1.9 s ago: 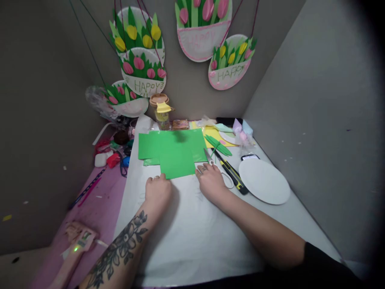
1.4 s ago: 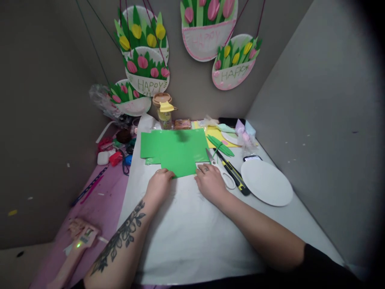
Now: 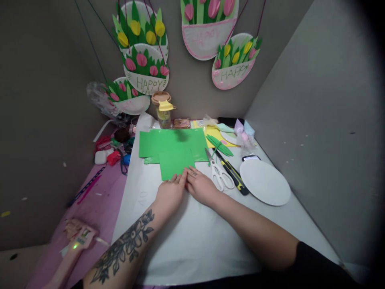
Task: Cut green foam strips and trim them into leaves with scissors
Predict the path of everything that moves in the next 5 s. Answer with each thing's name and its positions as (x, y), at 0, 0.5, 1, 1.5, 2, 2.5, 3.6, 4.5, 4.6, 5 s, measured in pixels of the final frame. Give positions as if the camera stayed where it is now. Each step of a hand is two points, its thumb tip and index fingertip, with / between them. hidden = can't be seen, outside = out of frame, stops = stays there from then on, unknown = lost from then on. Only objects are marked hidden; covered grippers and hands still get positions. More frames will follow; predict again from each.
black and yellow utility knife: (233, 174) (233, 174) (233, 174) (233, 174) (233, 174) (233, 174) (233, 174) (230, 168) stops
left hand: (179, 186)/(184, 172) (164, 184)/(166, 184) (170, 180)/(173, 178) (174, 181)/(179, 175) (164, 182)/(165, 182) (164, 183)/(163, 185) (170, 184)/(164, 182) (169, 177)/(168, 173) (171, 177)/(172, 173) (168, 177)/(171, 175)

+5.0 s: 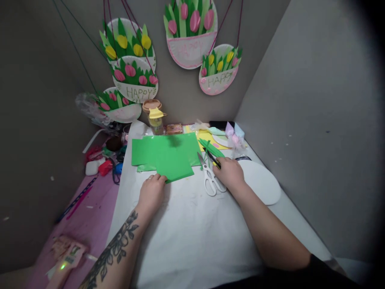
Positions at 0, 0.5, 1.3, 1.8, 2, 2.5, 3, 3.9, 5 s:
small green foam sheet: (173, 165) (172, 166) (165, 167) (162, 166) (163, 165) (163, 165) (162, 167) (162, 167) (165, 167)
black and yellow utility knife: (223, 169) (207, 169) (206, 178) (209, 177) (209, 177) (209, 177) (206, 178) (207, 173) (204, 173)
left hand: (162, 184)/(166, 182) (158, 182)/(158, 183) (155, 182)/(157, 186) (164, 183)/(171, 179) (166, 183)/(174, 180) (168, 183)/(176, 179) (169, 183)/(175, 180) (162, 182)/(162, 184) (172, 185)/(177, 183)
right hand: (215, 165)/(216, 162) (203, 171)/(200, 161) (203, 178)/(199, 171) (206, 178)/(196, 172) (205, 178)/(195, 173) (203, 179)/(193, 174) (200, 179)/(193, 175) (205, 176)/(194, 170) (203, 178)/(191, 174)

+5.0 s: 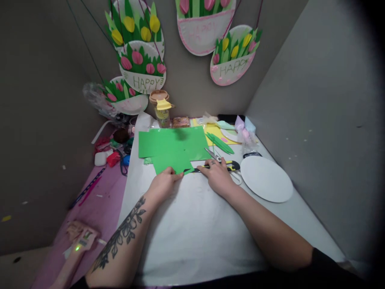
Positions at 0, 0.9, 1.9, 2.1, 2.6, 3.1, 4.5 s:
black and yellow utility knife: (212, 168) (211, 174) (208, 168) (208, 168) (208, 169) (202, 175) (214, 172)
left hand: (179, 178)/(184, 176) (172, 175)/(178, 168) (172, 179)/(178, 176) (175, 182)/(178, 183) (173, 182)/(179, 181) (171, 182)/(180, 178) (172, 173)/(171, 178)
right hand: (210, 172)/(198, 168) (205, 178)/(194, 172) (206, 171)/(193, 167) (205, 172)/(193, 168) (207, 173)/(194, 169) (195, 181)/(185, 176) (203, 167)/(203, 155)

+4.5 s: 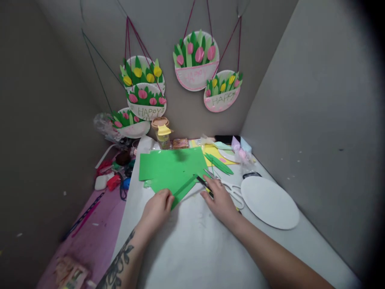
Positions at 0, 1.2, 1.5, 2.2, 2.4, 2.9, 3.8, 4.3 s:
narrow green foam strip: (182, 192) (162, 189) (162, 188) (174, 192) (183, 203) (176, 200) (148, 189) (148, 189)
black and yellow utility knife: (215, 195) (210, 201) stops
white-handled scissors: (227, 189) (224, 184) (223, 184) (217, 178) (183, 194) (199, 192) (191, 214) (191, 213)
left hand: (172, 196)/(171, 202) (174, 190)/(170, 200) (172, 189)/(169, 200) (185, 199)/(184, 199) (193, 212)/(196, 213) (186, 218)/(187, 221) (163, 187)/(162, 190) (164, 188)/(165, 190)
right hand: (204, 190)/(203, 177) (226, 189)/(227, 186) (232, 194)/(230, 186) (219, 183)/(224, 181) (197, 202)/(198, 199) (198, 201)/(197, 197) (201, 237)/(193, 229) (200, 235)/(193, 230)

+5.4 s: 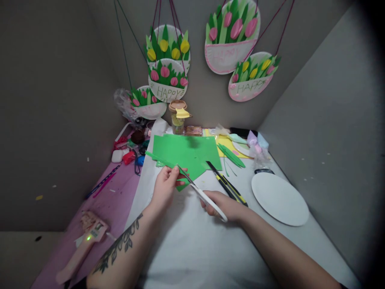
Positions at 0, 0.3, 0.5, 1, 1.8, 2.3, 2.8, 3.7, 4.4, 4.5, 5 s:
narrow green foam strip: (166, 163) (166, 163) (167, 163) (167, 162) (173, 163) (173, 164) (199, 183) (196, 181) (164, 164) stops
white-handled scissors: (202, 193) (202, 193) (202, 193) (202, 190) (204, 193) (204, 191) (235, 169) (227, 181) (204, 195) stops
left hand: (180, 166)/(177, 172) (180, 166)/(177, 172) (180, 165)/(176, 173) (179, 166)/(176, 172) (184, 170)/(179, 176) (184, 170)/(179, 176) (187, 185)/(189, 190) (198, 182)/(193, 190) (178, 168)/(175, 173) (180, 168)/(176, 173) (183, 171)/(179, 175)
right hand: (208, 213)/(205, 209) (207, 213)/(206, 209) (207, 212)/(207, 209) (210, 210)/(208, 207) (210, 212)/(208, 207) (209, 209)/(210, 205) (226, 186)/(212, 178) (212, 210)/(206, 194) (212, 215)/(205, 208) stops

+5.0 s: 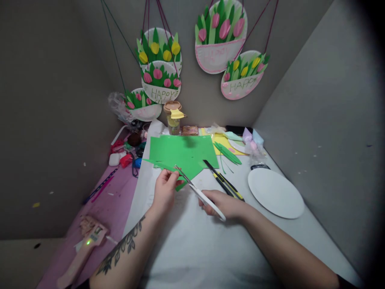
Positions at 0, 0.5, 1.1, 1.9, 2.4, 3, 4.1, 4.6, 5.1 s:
narrow green foam strip: (162, 165) (163, 164) (164, 165) (168, 166) (169, 166) (173, 168) (178, 170) (180, 172) hidden
right hand: (207, 213)/(202, 208) (207, 212)/(202, 208) (208, 211)/(206, 207) (210, 209)/(209, 206) stops

